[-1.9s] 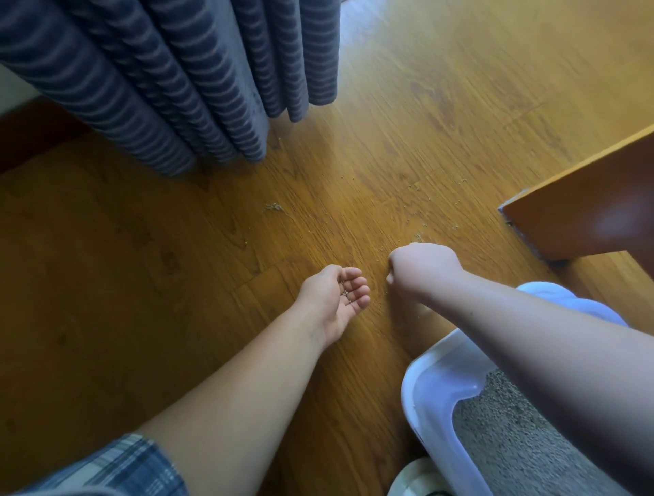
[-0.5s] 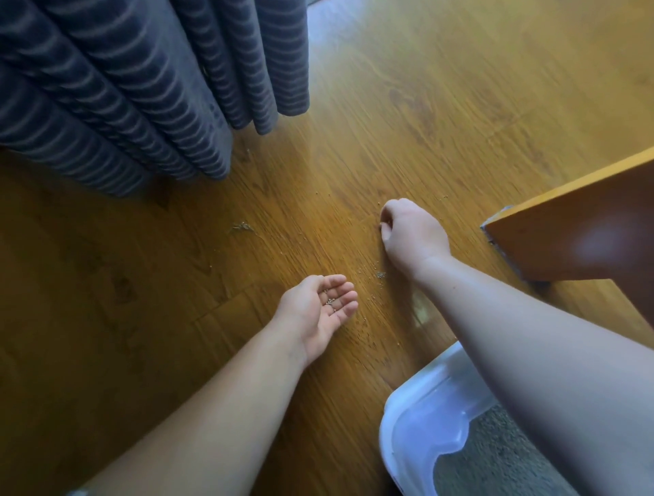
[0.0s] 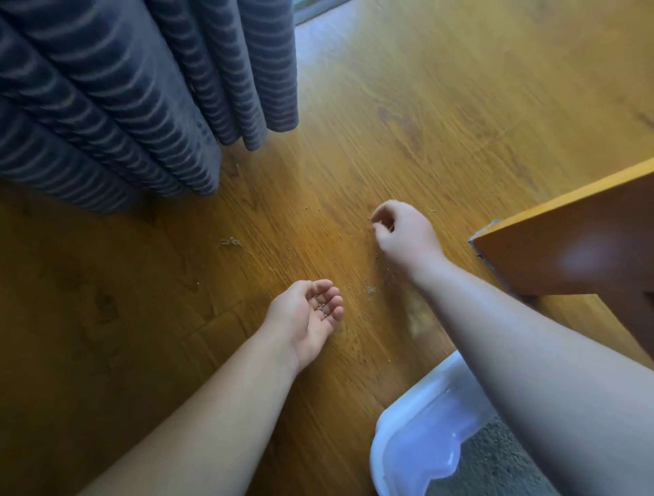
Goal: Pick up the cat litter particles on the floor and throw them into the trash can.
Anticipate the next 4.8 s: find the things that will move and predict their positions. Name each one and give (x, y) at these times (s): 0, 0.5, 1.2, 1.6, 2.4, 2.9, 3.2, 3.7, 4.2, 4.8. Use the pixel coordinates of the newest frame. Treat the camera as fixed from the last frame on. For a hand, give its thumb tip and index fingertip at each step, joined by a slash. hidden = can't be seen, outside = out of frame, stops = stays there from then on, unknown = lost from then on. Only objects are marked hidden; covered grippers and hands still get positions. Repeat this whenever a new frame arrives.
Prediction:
handful of grey cat litter particles: (321, 307) (316, 305) (320, 305) (315, 304) (254, 311) (280, 307) (318, 313) (352, 319) (333, 310) (334, 301)
left hand: (316, 290)/(332, 285) (312, 287)/(330, 283) (315, 287)/(331, 283) (309, 286)/(328, 283) (244, 292)/(265, 288) (270, 289)/(292, 283) (316, 292)/(337, 289) (347, 297)/(367, 297) (326, 291)/(346, 288) (325, 282)/(345, 280)
right hand: (377, 222)/(371, 222) (363, 221)/(364, 225) (375, 228)/(373, 230) (353, 236)/(355, 239) (308, 205)/(308, 206) (281, 264)/(283, 269) (330, 296)/(323, 302) (418, 234)/(414, 232) (404, 228)/(402, 233) (387, 228)/(384, 226)

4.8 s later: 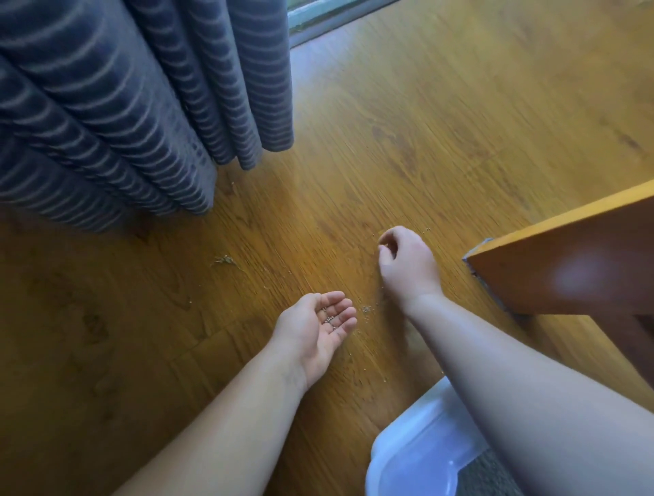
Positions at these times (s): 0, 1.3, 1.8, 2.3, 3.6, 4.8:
handful of grey cat litter particles: (329, 320) (296, 313) hidden hidden hidden hidden
left hand: (320, 302)/(340, 298) (290, 292)/(313, 286) unknown
right hand: (382, 246)/(379, 244) (298, 296)/(289, 299) unknown

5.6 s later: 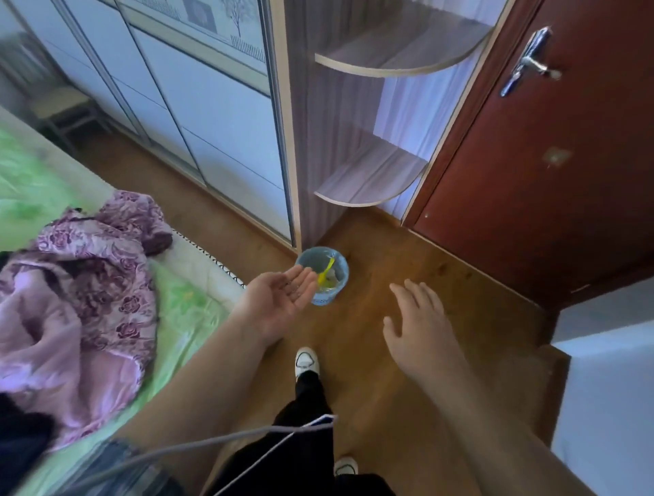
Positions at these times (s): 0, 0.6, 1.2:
handful of grey cat litter particles: (293, 290) (312, 238) hidden
left hand: (289, 282)/(305, 273) (308, 234)/(318, 233) (296, 259)/(318, 261)
right hand: (389, 314)/(395, 280) (352, 237)/(349, 227) (324, 262)/(321, 258)

